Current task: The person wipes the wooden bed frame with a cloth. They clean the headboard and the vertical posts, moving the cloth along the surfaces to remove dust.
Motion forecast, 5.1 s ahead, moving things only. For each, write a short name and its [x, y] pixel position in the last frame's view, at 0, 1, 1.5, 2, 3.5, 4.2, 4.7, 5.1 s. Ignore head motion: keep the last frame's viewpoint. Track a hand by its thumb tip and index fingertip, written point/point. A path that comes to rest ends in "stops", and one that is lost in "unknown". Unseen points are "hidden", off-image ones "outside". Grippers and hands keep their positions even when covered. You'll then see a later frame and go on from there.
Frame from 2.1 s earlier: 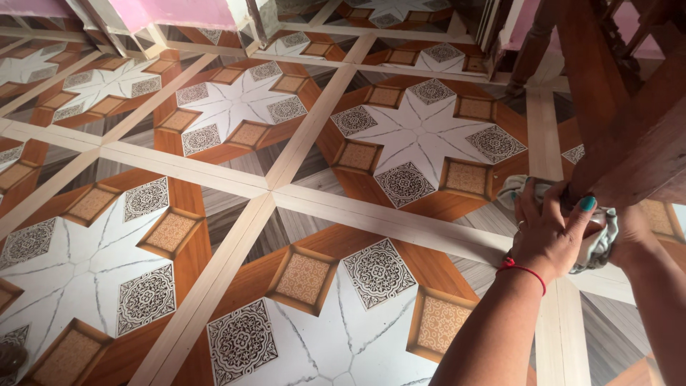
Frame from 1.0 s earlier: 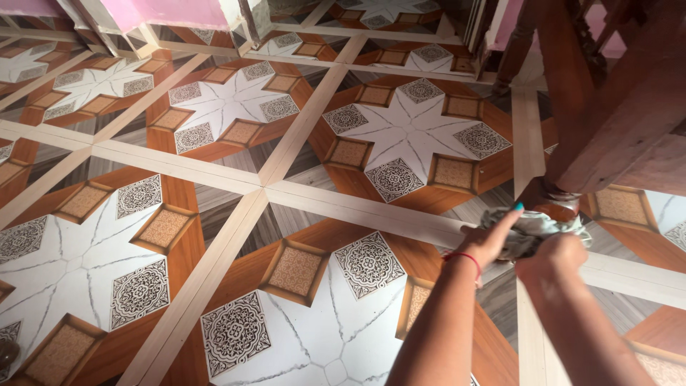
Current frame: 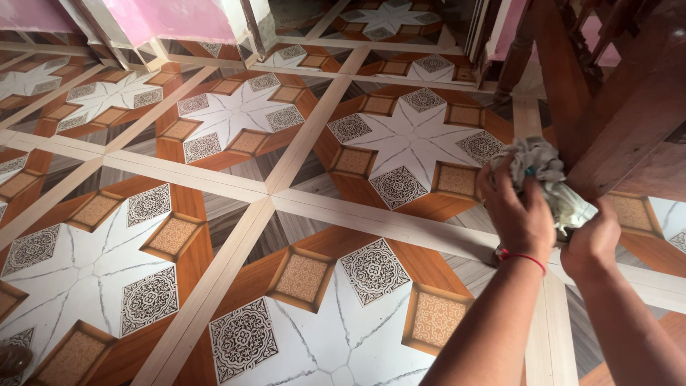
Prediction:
pale grey-green cloth: [544, 184] [568, 209] [538, 201] [525, 243] [530, 262] [519, 257] [526, 263] [532, 229]
left hand: [535, 176]/[514, 156] [547, 177]/[534, 181] [512, 181]/[516, 185] [502, 216]/[501, 216] [509, 229]/[505, 227] [498, 220]/[493, 220] [503, 229]/[501, 233] [524, 199]/[520, 203]
right hand: [589, 201]/[582, 192] [592, 191]/[568, 188] [595, 197]/[574, 189] [598, 200]/[582, 191] [597, 202]/[580, 192] [595, 209]/[585, 202] [591, 205]/[582, 199] [573, 198]/[579, 189]

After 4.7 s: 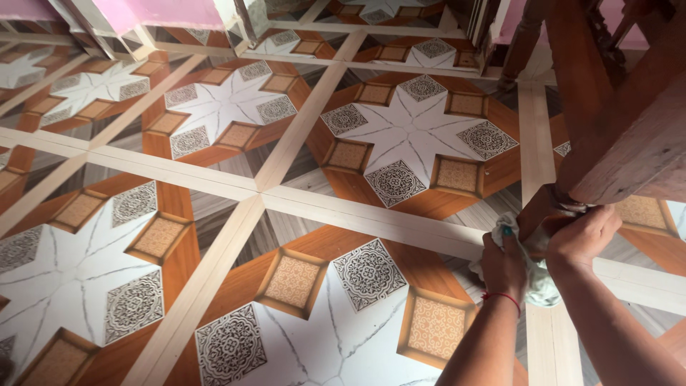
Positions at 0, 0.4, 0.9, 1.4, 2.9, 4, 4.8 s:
pale grey-green cloth: [531, 268] [539, 234] [519, 257] [520, 259] [551, 260] [572, 272] [484, 264]
left hand: [506, 231]/[504, 235] [530, 200]/[525, 204] [504, 210]/[505, 207] [495, 242]/[492, 243] [557, 233]/[523, 192] [585, 223]/[540, 197] [589, 227]/[541, 194]
right hand: [604, 205]/[594, 198] [584, 198]/[591, 187] [605, 207]/[594, 199] [602, 201]/[590, 189] [583, 235]/[572, 233] [606, 186]/[585, 183] [544, 223]/[524, 222]

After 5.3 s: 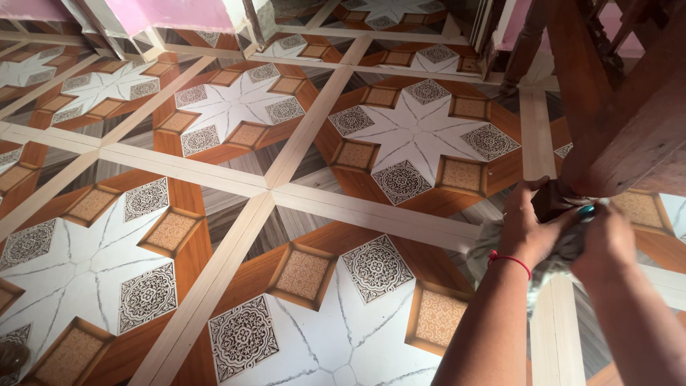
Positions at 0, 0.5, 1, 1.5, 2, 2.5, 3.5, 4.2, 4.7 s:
pale grey-green cloth: [557, 249] [553, 269] [478, 262] [545, 263] [521, 245] [572, 187] [570, 213] [549, 226] [567, 226]
left hand: [585, 211]/[544, 187] [586, 213]/[539, 180] [591, 212]/[541, 180] [510, 248]/[486, 246] [510, 234]/[498, 228] [570, 164]/[548, 156] [549, 172]/[547, 169] [525, 195]/[498, 183] [543, 186]/[534, 181]
right hand: [596, 196]/[577, 193] [572, 186]/[551, 189] [514, 244]/[519, 227] [640, 182]/[617, 171] [581, 233]/[569, 227] [632, 189]/[626, 175] [611, 177]/[600, 169] [594, 204]/[586, 196] [614, 190]/[594, 186]

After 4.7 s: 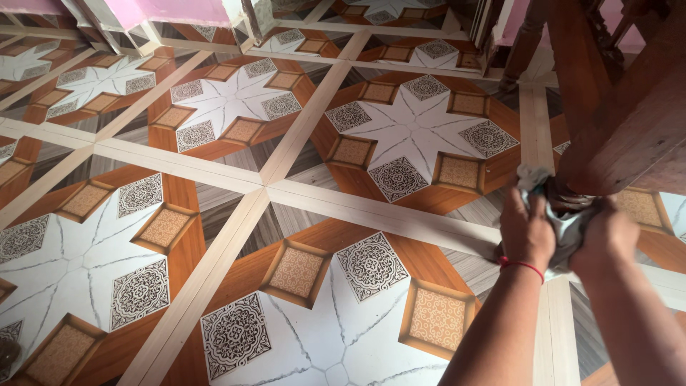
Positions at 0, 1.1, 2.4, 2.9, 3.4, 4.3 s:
pale grey-green cloth: [564, 227] [590, 211] [528, 275] [521, 278] [527, 274] [552, 259]
left hand: [539, 186]/[530, 181] [555, 160]/[559, 161] [504, 241]/[506, 237] [504, 250]/[500, 247] [471, 230]/[470, 227] [517, 213]/[516, 208]
right hand: [613, 191]/[592, 187] [620, 180]/[604, 172] [550, 244]/[534, 246] [551, 259]/[533, 260] [582, 243]/[572, 245] [586, 221]/[558, 215]

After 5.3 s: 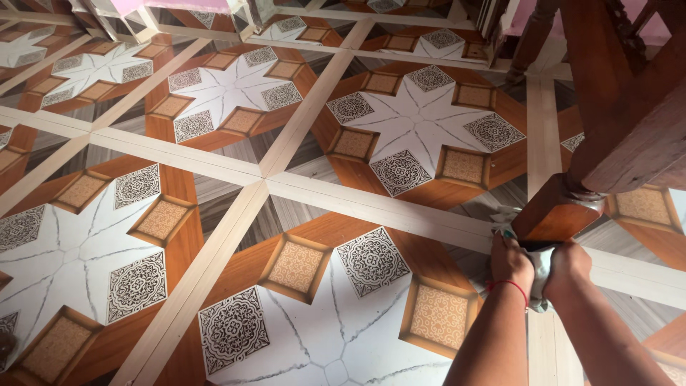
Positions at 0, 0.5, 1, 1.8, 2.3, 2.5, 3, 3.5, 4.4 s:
pale grey-green cloth: [537, 266] [587, 217] [552, 255] [533, 271] [586, 209] [582, 223] [550, 261] [547, 262] [521, 293]
left hand: [506, 232]/[511, 230] [546, 173]/[555, 179] [517, 207]/[524, 203] [508, 239]/[507, 234] [553, 167]/[561, 168] [543, 179]/[554, 184] [516, 213]/[525, 212] [520, 201]/[528, 199] [492, 235]/[504, 244]
right hand: [568, 236]/[556, 237] [623, 183]/[605, 169] [586, 208]/[568, 201] [564, 237]/[552, 241] [623, 188]/[605, 180] [616, 187]/[600, 179] [584, 212]/[566, 207] [580, 204]/[560, 202] [508, 251]/[494, 263]

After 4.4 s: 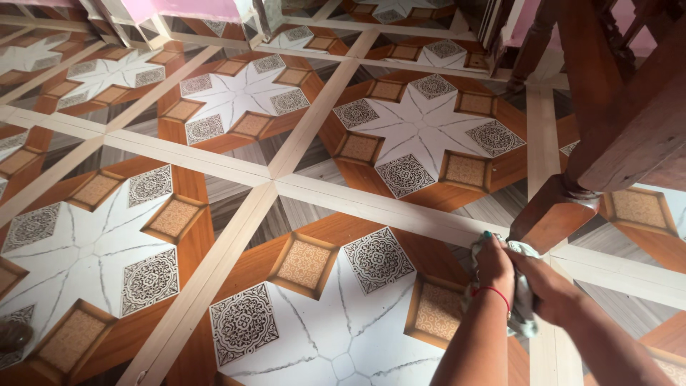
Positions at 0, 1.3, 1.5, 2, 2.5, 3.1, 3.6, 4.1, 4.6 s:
pale grey-green cloth: [519, 289] [562, 267] [543, 186] [489, 220] [586, 220] [537, 249] [525, 238] [569, 185] [518, 242]
left hand: [491, 233]/[503, 243] [594, 201]/[554, 164] [593, 203]/[555, 166] [588, 200]/[555, 161] [589, 202]/[556, 159] [543, 255]/[502, 231] [518, 229]/[495, 226] [569, 154]/[563, 134] [510, 215]/[507, 208]
right hand: [507, 248]/[493, 260] [584, 196]/[562, 194] [594, 175]/[576, 178] [543, 214]/[527, 215] [619, 193]/[599, 191] [574, 240]/[552, 233] [556, 249]/[542, 251] [617, 181]/[599, 171] [622, 192]/[610, 188]

